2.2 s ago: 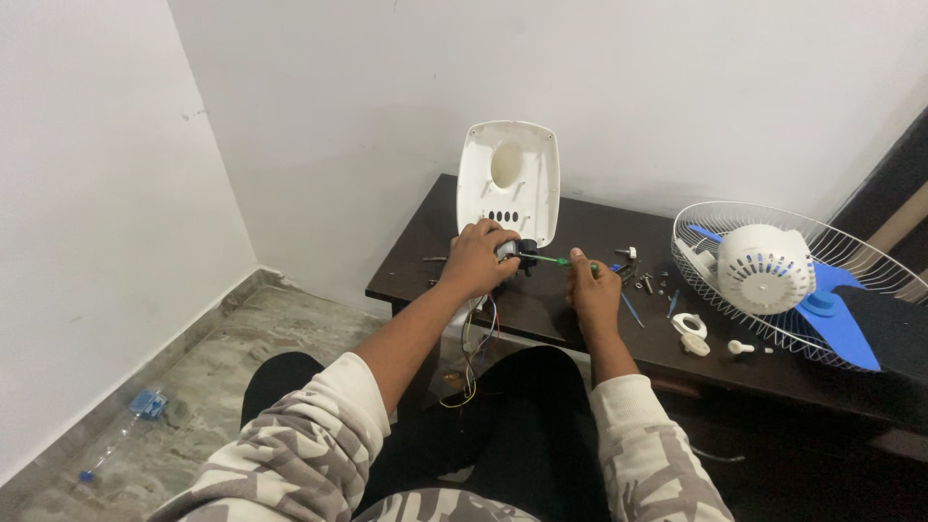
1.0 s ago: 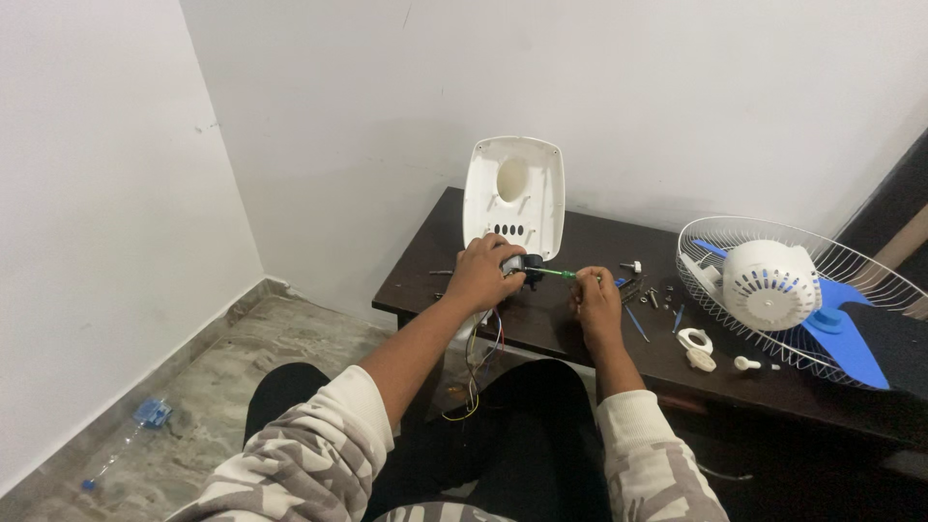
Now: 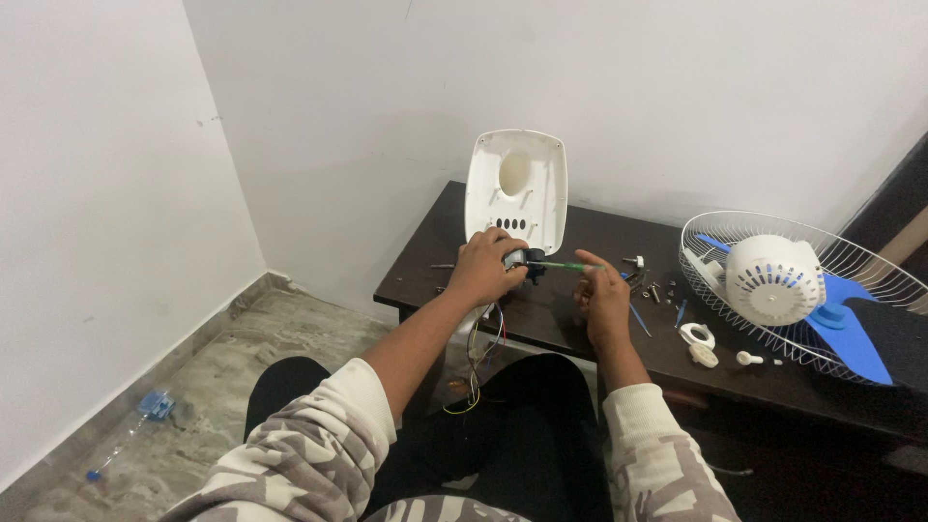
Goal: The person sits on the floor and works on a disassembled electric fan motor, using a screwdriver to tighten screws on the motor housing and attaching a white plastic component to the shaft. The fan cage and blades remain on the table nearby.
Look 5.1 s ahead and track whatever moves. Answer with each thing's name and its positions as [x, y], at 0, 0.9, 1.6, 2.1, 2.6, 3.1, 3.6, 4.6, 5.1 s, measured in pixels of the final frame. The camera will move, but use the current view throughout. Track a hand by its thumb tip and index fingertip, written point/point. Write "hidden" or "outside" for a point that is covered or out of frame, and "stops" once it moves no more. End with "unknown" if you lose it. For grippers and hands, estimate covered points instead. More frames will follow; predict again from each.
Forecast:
green-handled screwdriver: [573, 267] [567, 267] [564, 275] [549, 306] [551, 305] [551, 300] stops
left hand: [521, 274]/[521, 247] [520, 276]/[520, 250] [518, 278]/[522, 252] [512, 297]/[531, 270] [514, 298]/[532, 271] [514, 303]/[531, 273] [507, 312]/[531, 272] stops
right hand: [588, 270]/[580, 254] [583, 265]/[578, 278] [573, 265]/[571, 280] [541, 306]/[547, 298] [549, 312]/[550, 300] stops

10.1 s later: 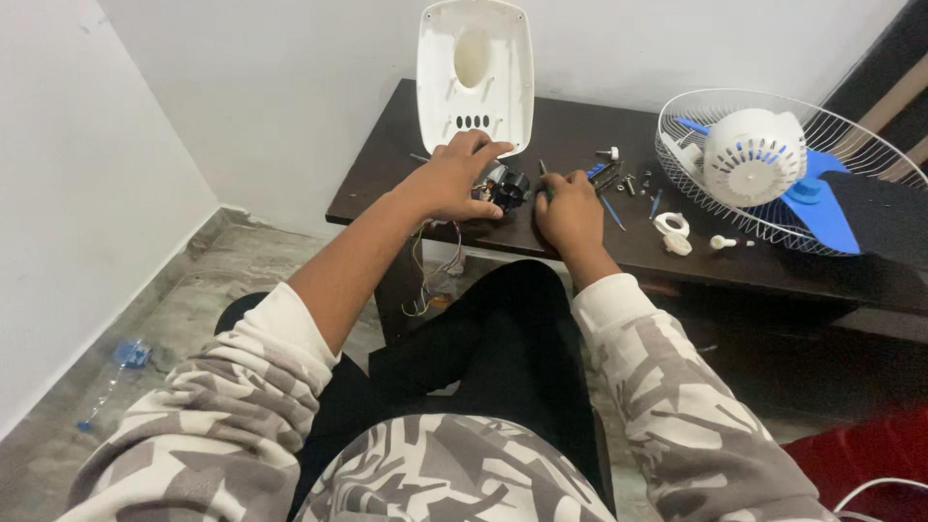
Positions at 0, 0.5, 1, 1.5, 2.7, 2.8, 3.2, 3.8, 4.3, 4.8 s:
green-handled screwdriver: [545, 177] [550, 175] [560, 174] [563, 190] stops
left hand: [493, 220]/[507, 149] [621, 383]/[722, 328] outside [646, 485]/[693, 404] [384, 336]/[380, 315] [419, 319]/[412, 303] [504, 302]/[515, 309] [463, 352]/[485, 349] [462, 356]/[508, 415] [468, 337]/[500, 385]
right hand: [542, 196]/[544, 179] [542, 191]/[551, 184] [547, 199]/[561, 181] [547, 190]/[567, 170] [510, 219]/[523, 187] [510, 219]/[525, 185] [561, 260]/[568, 244] [485, 410]/[491, 360] [489, 414]/[458, 369] [475, 393]/[460, 374]

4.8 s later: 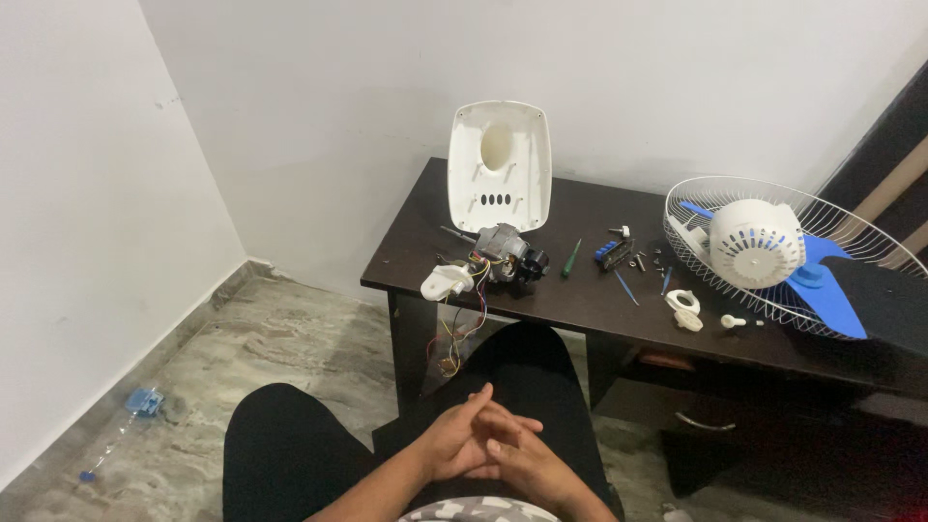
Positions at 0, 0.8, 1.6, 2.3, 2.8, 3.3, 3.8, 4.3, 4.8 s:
grey fan motor with black gearbox and wires: [503, 252] [503, 252] [503, 252] [503, 252] [502, 252] [510, 272] [502, 393] [517, 420] [530, 415]
left hand: [485, 384]/[511, 428] [510, 418]/[544, 431] [527, 429]/[544, 389] [500, 288]/[480, 245] [518, 290]/[499, 224] [524, 303]/[504, 238] [452, 400]/[526, 354] [471, 378]/[537, 419] [493, 374]/[522, 396]
right hand: [490, 433]/[475, 419] [491, 428]/[482, 431] [501, 419]/[526, 370] [542, 408]/[566, 376] [544, 410]/[538, 398] [542, 409]/[539, 395] [577, 413]/[550, 405] [550, 459]/[521, 430] [531, 441]/[554, 391]

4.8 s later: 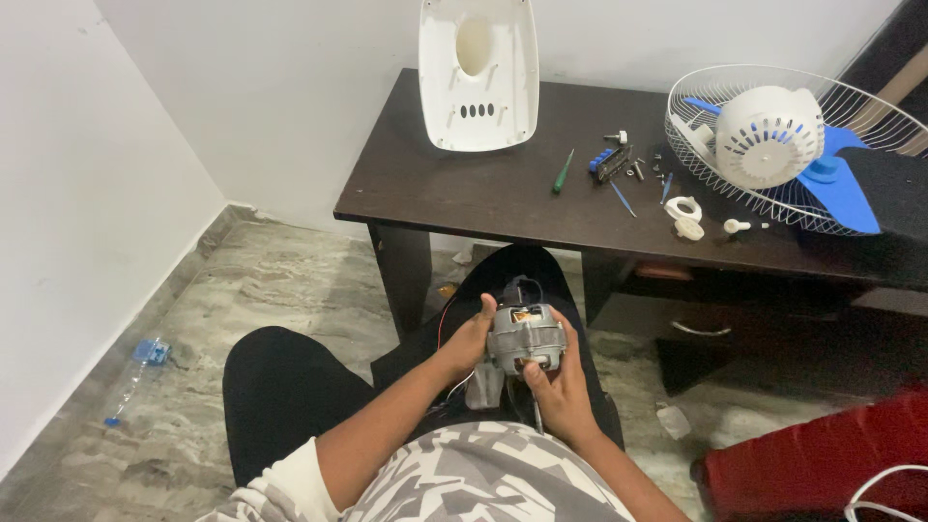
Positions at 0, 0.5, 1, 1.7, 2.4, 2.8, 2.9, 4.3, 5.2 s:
grey fan motor with black gearbox and wires: [525, 336] [517, 345] [504, 349] [490, 351] [484, 349] [489, 351] [490, 350] [513, 370] [515, 374]
white plastic knob pin with black cover plate: [741, 226] [741, 226] [741, 226] [741, 226] [741, 226] [742, 228] [743, 228] [539, 364] [551, 360]
left hand: [484, 300]/[517, 318] [485, 305]/[524, 323] [465, 291]/[514, 311] [459, 289]/[506, 319] [461, 291]/[501, 312] [467, 290]/[502, 315] [467, 290]/[500, 312] [483, 295]/[535, 305] [496, 321]/[540, 309]
right hand: [527, 362]/[548, 311] [504, 378]/[541, 311] [486, 391]/[532, 318] [599, 331]/[601, 302] [723, 222]/[789, 213] [713, 223]/[767, 219] [716, 223]/[763, 221] [534, 396]/[546, 344] [542, 379]/[553, 338]

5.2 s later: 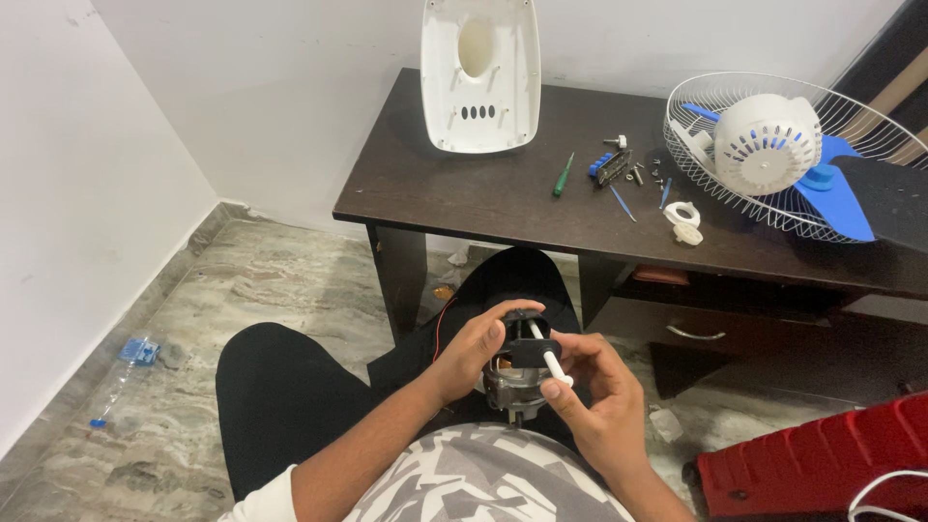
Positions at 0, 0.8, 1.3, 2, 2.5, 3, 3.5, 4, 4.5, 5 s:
grey fan motor with black gearbox and wires: [515, 377] [519, 376] [512, 355] [501, 351] [480, 336] [466, 351] [465, 345] [465, 355] [467, 364] [469, 364]
white plastic knob pin with black cover plate: [552, 362] [550, 340] [529, 313] [513, 302] [485, 286] [475, 306] [467, 296] [466, 306] [471, 316] [476, 317]
left hand: [496, 324]/[539, 312] [523, 345]/[537, 312] [500, 321]/[521, 302] [488, 312]/[509, 297] [464, 295]/[485, 298] [454, 305]/[480, 300] [449, 303]/[481, 313] [442, 312]/[469, 304] [450, 327]/[472, 308] [457, 321]/[478, 309]
right hand: [542, 383]/[552, 341] [547, 351]/[554, 324] [557, 329]/[526, 315] [529, 346]/[517, 317] [520, 346]/[513, 316] [515, 350]/[505, 334] [516, 351]/[507, 329] [515, 352]/[506, 335] [531, 342]/[533, 322] [675, 171]/[669, 162]

